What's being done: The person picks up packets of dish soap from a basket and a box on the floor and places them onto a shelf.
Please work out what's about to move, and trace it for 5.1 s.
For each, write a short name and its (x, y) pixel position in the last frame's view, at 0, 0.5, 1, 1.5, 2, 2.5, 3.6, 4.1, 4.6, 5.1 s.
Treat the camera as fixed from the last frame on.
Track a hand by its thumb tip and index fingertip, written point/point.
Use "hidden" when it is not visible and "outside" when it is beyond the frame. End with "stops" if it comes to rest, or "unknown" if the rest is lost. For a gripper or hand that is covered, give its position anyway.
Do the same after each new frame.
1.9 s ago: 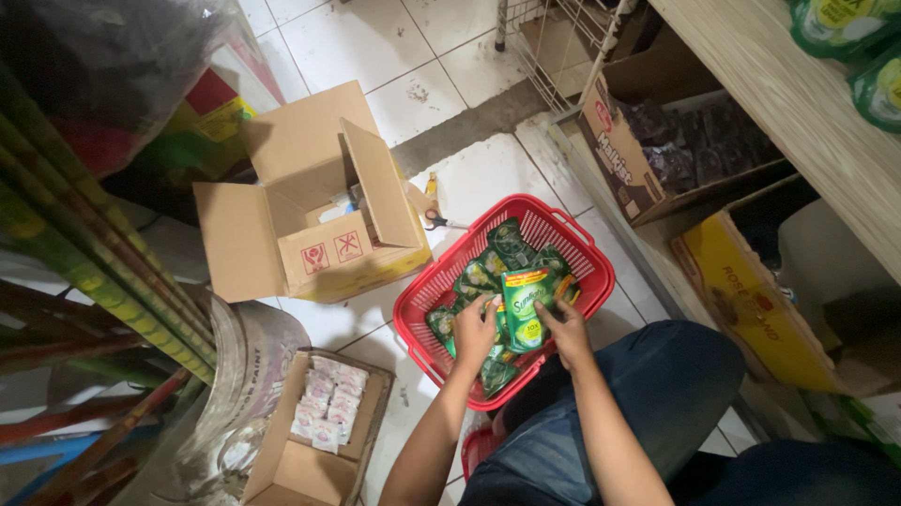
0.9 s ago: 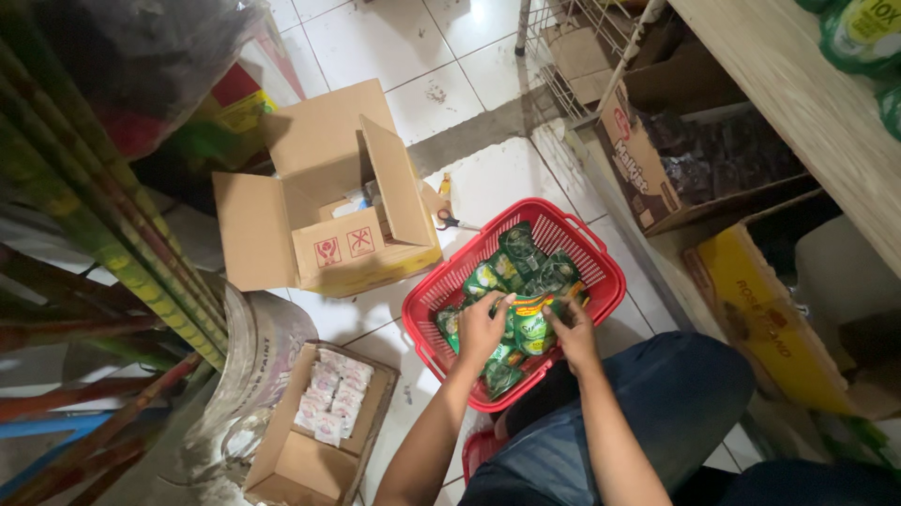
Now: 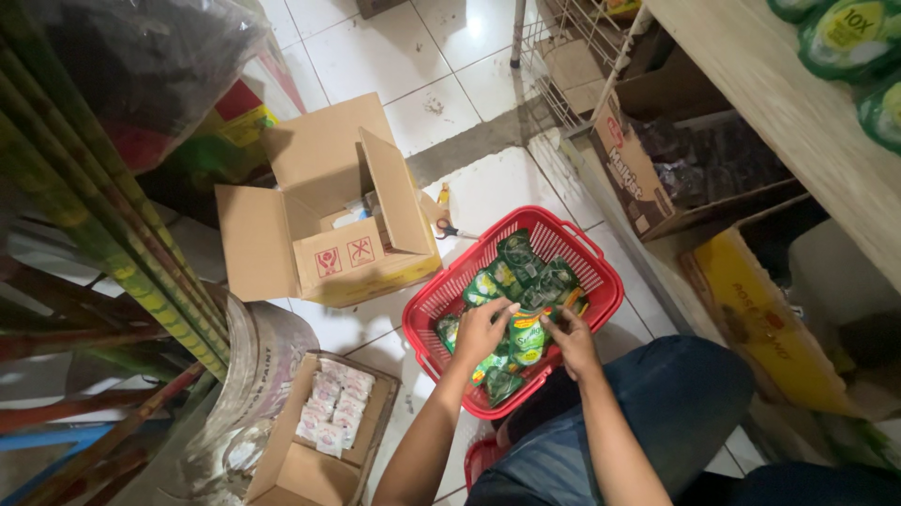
green Sunlight dish soap pouch: (527, 337) (538, 334) stops
left hand: (517, 306)/(511, 304) (534, 317)/(528, 308) (529, 317)/(529, 309) (529, 317)/(535, 302) (532, 317)/(537, 306) (540, 318)/(542, 307) (539, 316)/(534, 308) stops

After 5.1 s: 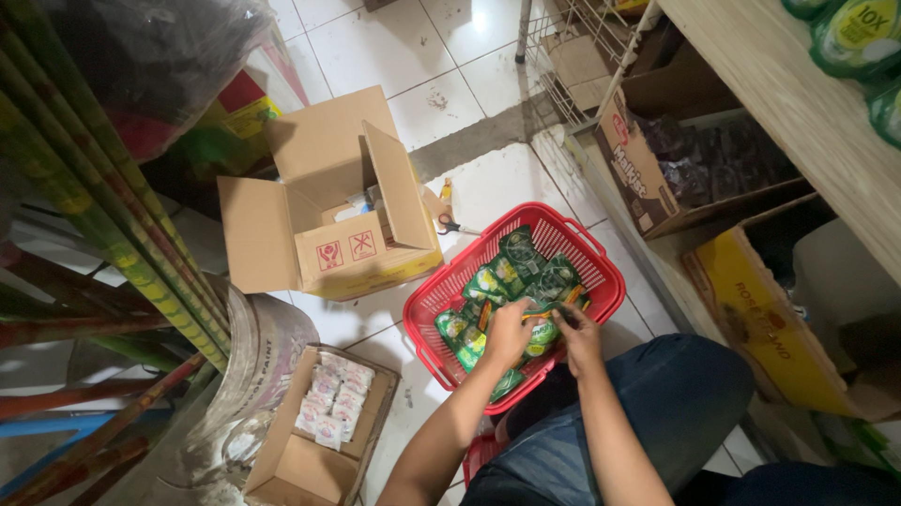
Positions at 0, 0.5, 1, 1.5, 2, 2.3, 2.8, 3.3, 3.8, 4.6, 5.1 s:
green Sunlight dish soap pouch: (542, 333) (540, 333) (539, 334) (522, 333) (532, 330) (547, 330) (592, 293) (580, 298) (570, 294) (566, 276) (571, 263)
left hand: (542, 319)/(536, 307) (536, 318)/(533, 309) (537, 319)/(532, 309) (522, 314)/(519, 305) (529, 307)/(531, 295) (545, 297)/(544, 284) (544, 285)/(536, 261) (557, 308)/(554, 289) (550, 300)/(546, 281) (566, 334)/(545, 263) (543, 308)/(546, 271)
right hand: (554, 314)/(555, 305) (552, 314)/(553, 304) (551, 313)/(551, 304) (538, 321)/(539, 306) (528, 346)/(539, 300) (526, 352)/(538, 314) (569, 311)/(576, 287) (579, 301)/(598, 272) (570, 324)/(604, 270) (595, 326)/(590, 295) (589, 324)/(590, 293)

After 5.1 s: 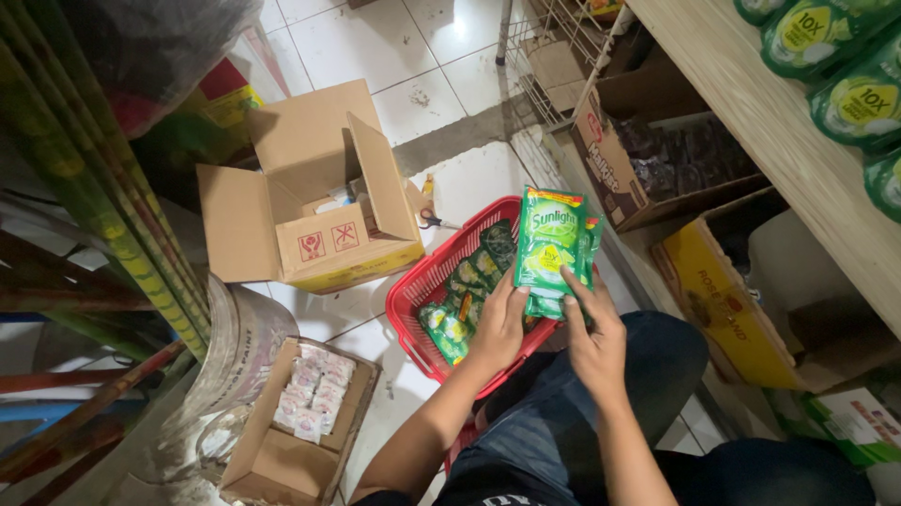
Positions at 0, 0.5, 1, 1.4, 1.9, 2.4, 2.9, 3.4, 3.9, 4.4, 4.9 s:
green Sunlight dish soap pouch: (549, 243) (549, 246) (549, 263) (546, 260) (551, 262) (550, 274) (550, 267) (551, 259) (514, 287) (676, 298) outside
green Sunlight dish soap pouch: hidden hidden hidden hidden hidden hidden hidden hidden (551, 296) (710, 325) (877, 464)
green Sunlight dish soap pouch: hidden hidden hidden hidden hidden hidden hidden hidden hidden (645, 239) (883, 297)
left hand: (523, 287)/(526, 253) (523, 288)/(542, 271) (547, 325)/(550, 280) (525, 319)/(540, 276) (541, 332)/(549, 277) (524, 325)/(551, 285) (524, 315)/(550, 280) (519, 272)/(536, 276) (520, 297)/(522, 274) (658, 305)/(659, 268) (870, 404)/(885, 317)
right hand: (565, 300)/(566, 271) (569, 298)/(568, 270) (572, 325)/(568, 279) (568, 334)/(563, 286) (567, 340)/(570, 282) (563, 347)/(571, 286) (567, 330)/(573, 281) (567, 335)/(571, 288) (589, 351)/(553, 315) (689, 334)/(697, 315) outside

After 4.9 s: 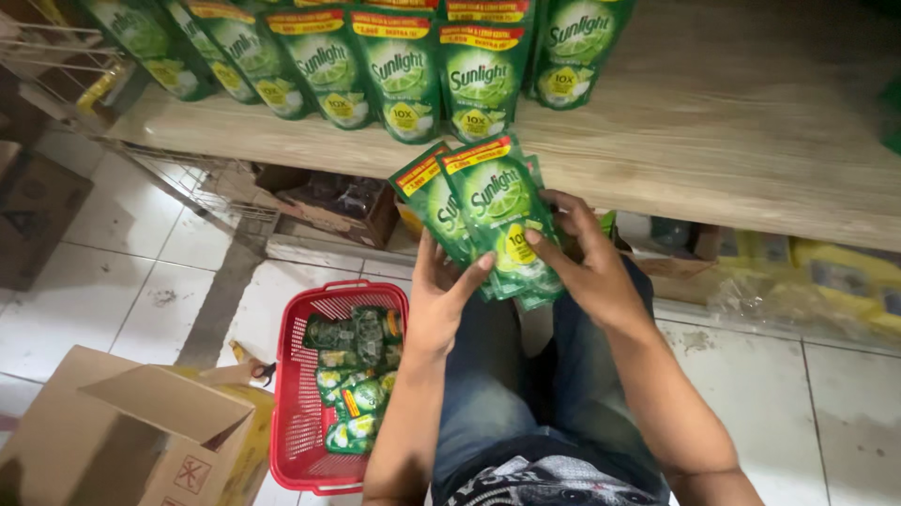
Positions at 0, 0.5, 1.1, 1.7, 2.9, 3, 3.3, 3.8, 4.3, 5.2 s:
green Sunlight dish soap pouch: (501, 211) (518, 222) (546, 198) (602, 106) (577, 81) (577, 81) hidden hidden hidden hidden
green Sunlight dish soap pouch: (535, 281) (535, 302) (517, 289) (520, 288) (495, 267) (517, 236) (591, 99) (590, 78) stops
green Sunlight dish soap pouch: (436, 204) (450, 227) (469, 224) (483, 229) (443, 220) (450, 255) (468, 266) (473, 273) stops
left hand: (491, 261)/(457, 207) (494, 271)/(462, 220) (490, 284)/(479, 260) (496, 284)/(487, 261) (496, 288)/(472, 246) (491, 291)/(466, 246) (489, 289)/(469, 255) (493, 296)/(472, 262) stops
right hand: (530, 237)/(539, 197) (552, 213)/(557, 206) (585, 202)/(599, 191) (626, 125)/(624, 123) (532, 265)/(530, 261) (545, 243)/(543, 237) (597, 112)/(601, 99) (560, 123)/(586, 108) (535, 143)/(597, 94) (541, 142)/(604, 95)

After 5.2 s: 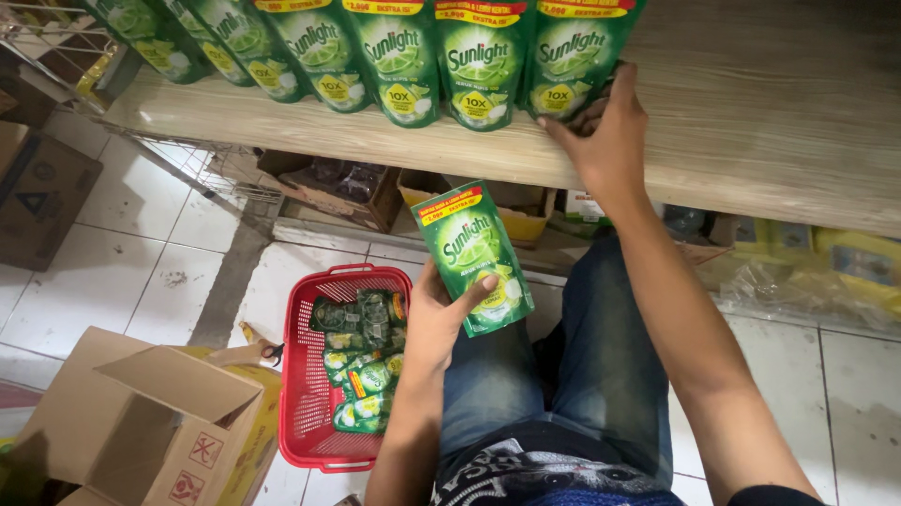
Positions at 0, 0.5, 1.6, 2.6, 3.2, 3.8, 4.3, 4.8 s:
green Sunlight dish soap pouch: (473, 257) (521, 190) (561, 80) (571, 83) hidden hidden hidden hidden
green Sunlight dish soap pouch: hidden hidden hidden hidden hidden (357, 401) (355, 398) (314, 359)
left hand: (492, 282)/(475, 247) (531, 225)/(515, 176) (529, 170)/(538, 121) (514, 178)/(521, 138) (353, 394)/(341, 378) (358, 418)/(341, 401) (344, 413)/(324, 400) (399, 402)/(369, 407)
right hand: (541, 119)/(607, 66) (560, 211)/(556, 203) (563, 127)/(577, 127) (590, 150)/(620, 112) (391, 337)/(387, 324) (402, 397)/(382, 371) (405, 383)/(391, 375) (373, 342)/(376, 325)

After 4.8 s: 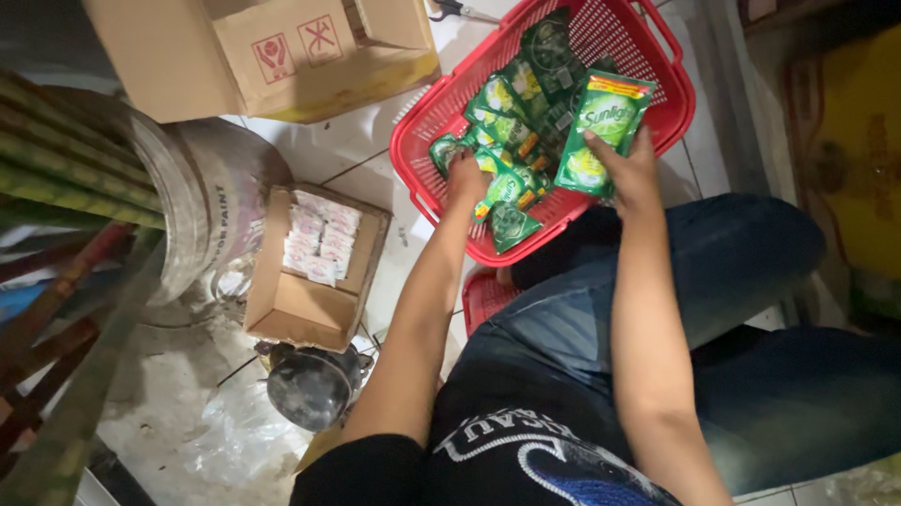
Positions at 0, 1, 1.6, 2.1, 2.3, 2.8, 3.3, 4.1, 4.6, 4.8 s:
green Sunlight dish soap pouch: (602, 134) (553, 168) (563, 186) (567, 181) (581, 163) (647, 142) (654, 151) (615, 165) (613, 153) (595, 147)
green Sunlight dish soap pouch: (453, 155) (453, 155) (453, 155) (453, 152) (453, 151) (452, 148) (454, 154) (511, 150) (522, 154) (524, 154)
left hand: (495, 173)/(468, 143) (510, 162)/(497, 146) (518, 165)/(520, 149) (508, 165)/(505, 152) (517, 159)/(523, 137) (492, 165)/(482, 137) (502, 170)/(490, 162) (520, 156)/(517, 132) (522, 155)/(525, 125) (521, 151)/(526, 133)
right hand: (589, 135)/(608, 117) (567, 147)/(566, 139) (542, 176)/(537, 157) (546, 173)/(547, 156) (580, 140)/(550, 170) (621, 131)/(629, 114) (626, 134)/(634, 116) (540, 170)/(547, 147) (542, 164)/(546, 146) (541, 162)/(542, 148)

